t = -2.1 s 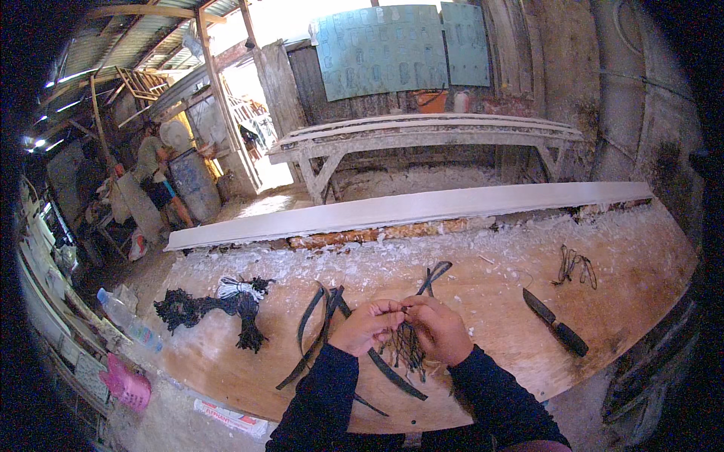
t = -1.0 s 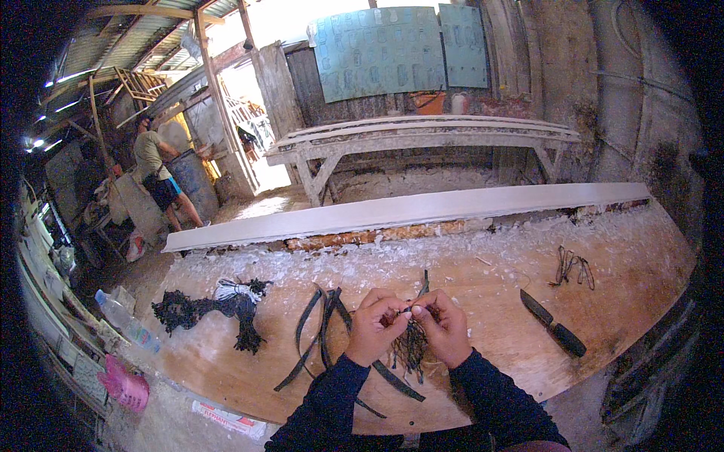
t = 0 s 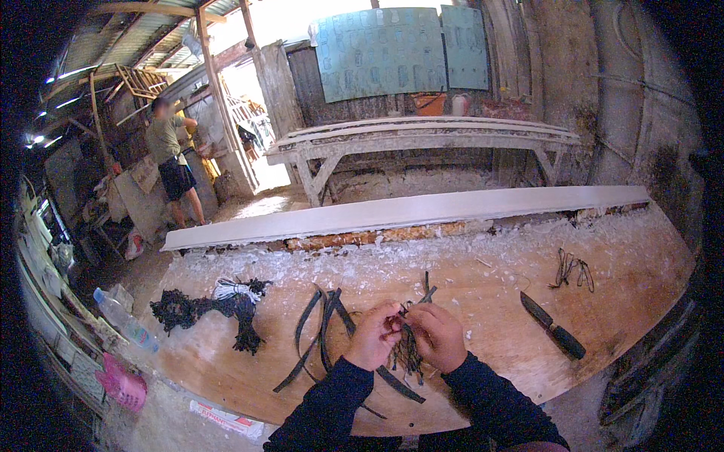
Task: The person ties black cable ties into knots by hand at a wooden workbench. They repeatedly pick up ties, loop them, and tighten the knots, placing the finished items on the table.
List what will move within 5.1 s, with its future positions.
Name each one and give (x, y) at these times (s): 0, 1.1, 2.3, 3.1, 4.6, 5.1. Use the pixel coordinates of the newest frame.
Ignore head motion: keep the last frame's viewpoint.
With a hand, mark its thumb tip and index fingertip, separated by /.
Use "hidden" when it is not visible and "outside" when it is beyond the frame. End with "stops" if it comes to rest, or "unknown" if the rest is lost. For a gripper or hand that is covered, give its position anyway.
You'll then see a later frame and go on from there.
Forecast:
black strip, knotted into a loop: (421, 301) (411, 304) (413, 298) (409, 307) (411, 304) (429, 284)
left hand: (396, 306)/(396, 309) (407, 318)/(407, 313) (405, 310)/(400, 308) (404, 307)/(402, 304) (408, 310)/(408, 300) (393, 303)/(396, 300)

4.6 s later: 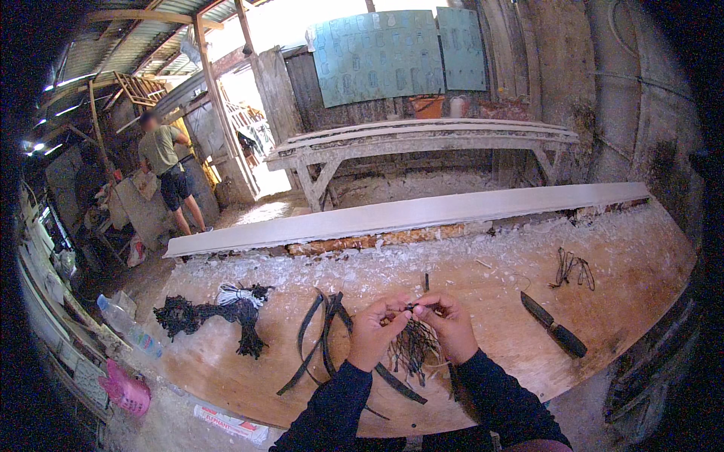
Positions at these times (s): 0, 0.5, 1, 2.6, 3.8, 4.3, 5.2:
black strip, knotted into a loop: (411, 306) (428, 287) (421, 260) (417, 257) (416, 300) (410, 309) (431, 287)
left hand: (408, 312)/(408, 302) (394, 306)/(397, 303) (396, 306)/(400, 304) (402, 315)/(396, 314) (403, 320)/(400, 313) (408, 323)/(393, 308) (404, 316)/(395, 307)
right hand: (416, 311)/(416, 308) (410, 322)/(413, 309) (411, 320)/(412, 305) (421, 325)/(416, 319) (415, 319)/(412, 315) (417, 310)/(416, 313) (415, 318)/(414, 310)

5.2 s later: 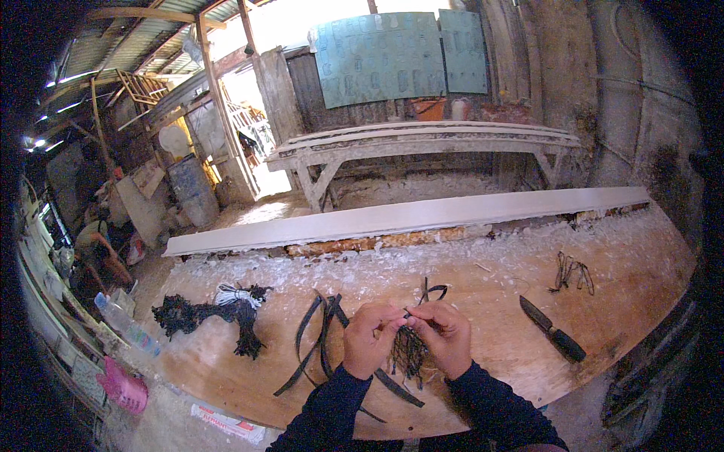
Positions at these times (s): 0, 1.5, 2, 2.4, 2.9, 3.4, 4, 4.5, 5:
black strip, knotted into a loop: (430, 290) (409, 314) (410, 315) (407, 314) (405, 309) (408, 309) (403, 318) stops

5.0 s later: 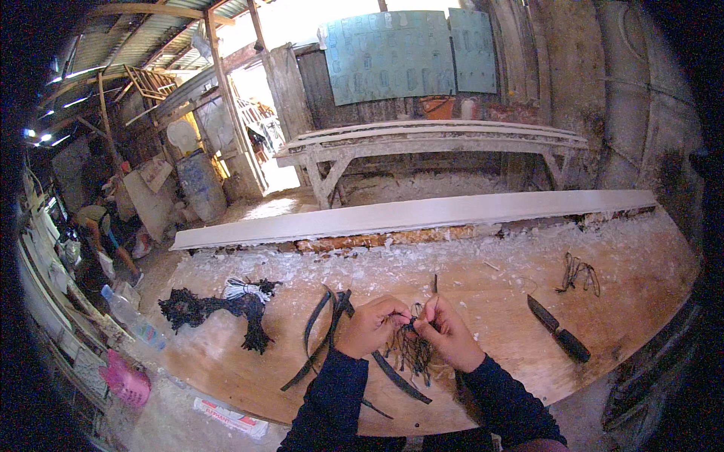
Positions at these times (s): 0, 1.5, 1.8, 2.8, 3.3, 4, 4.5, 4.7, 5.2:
black strip, knotted into a loop: (416, 312) (420, 376) (417, 321) (415, 298) (434, 318) (393, 316) (441, 316) (428, 311) (400, 316)
left hand: (401, 319)/(407, 315) (412, 372)/(409, 369) (412, 326)/(411, 314) (405, 306)/(398, 313) (429, 340)/(420, 341) (383, 299)/(382, 298) (432, 342)/(424, 343) (419, 323)/(412, 322) (388, 304)/(387, 301)
right hand: (417, 322)/(427, 321) (426, 364)/(440, 340) (440, 311)/(430, 298) (437, 304)/(426, 294) (444, 301)/(443, 290) (410, 341)/(405, 335) (446, 295)/(452, 290) (442, 297)/(443, 294) (422, 335)/(414, 330)

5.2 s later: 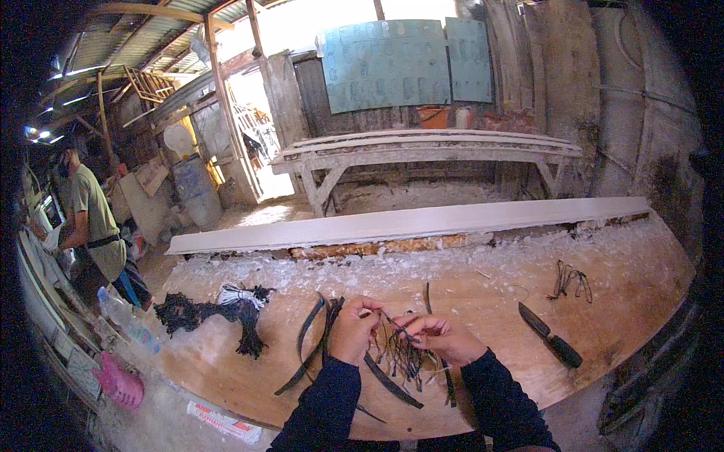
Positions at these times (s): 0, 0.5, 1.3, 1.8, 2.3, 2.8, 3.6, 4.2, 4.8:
black strip, knotted into a loop: (393, 323) (423, 320) (386, 323) (421, 315) (412, 309) (387, 332) (438, 322) (396, 306) (381, 324)
left hand: (381, 311)/(380, 308) (415, 335)/(412, 337) (380, 309)/(376, 307) (414, 331)/(416, 336) (394, 317)/(392, 314) (382, 312)/(386, 310) (435, 346)/(435, 351) (377, 302)/(379, 306) (366, 302)/(367, 304)
right hand: (414, 341)/(406, 336) (430, 310)/(436, 308) (406, 346)/(399, 341) (430, 315)/(434, 312) (430, 308)/(431, 299) (398, 353)/(394, 345) (438, 301)/(438, 291) (420, 317)/(420, 318) (391, 347)/(398, 348)

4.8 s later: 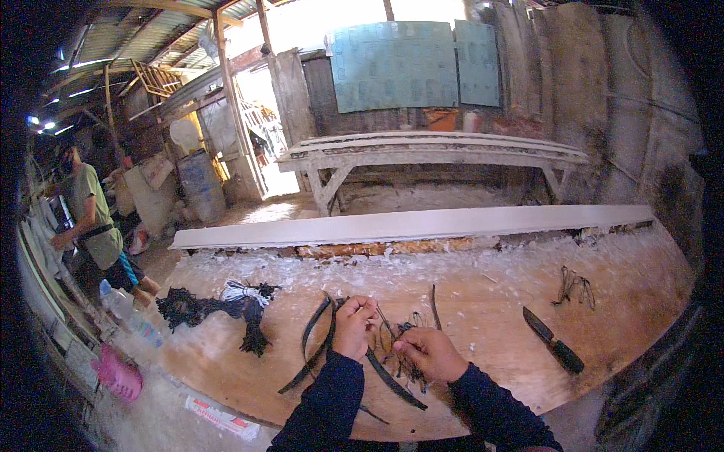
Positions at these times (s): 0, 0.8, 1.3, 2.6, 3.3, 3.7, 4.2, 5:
black strip, long and flat: (437, 319) (444, 334) (445, 335) (425, 318) (418, 290) (404, 297) (396, 266) (388, 281)
left hand: (373, 303)/(373, 304) (368, 299)/(368, 293) (374, 304)/(375, 297) (368, 306)/(379, 290) (369, 306)/(376, 297) (399, 318)/(398, 315) (411, 320)/(412, 323) (408, 320)/(409, 322)
right hand: (397, 348)/(404, 349) (442, 331)/(447, 328) (443, 336)/(447, 325) (431, 323)/(427, 323) (494, 282)/(483, 277) (468, 292)/(463, 289) (422, 320)/(421, 318) (417, 328)/(418, 324)

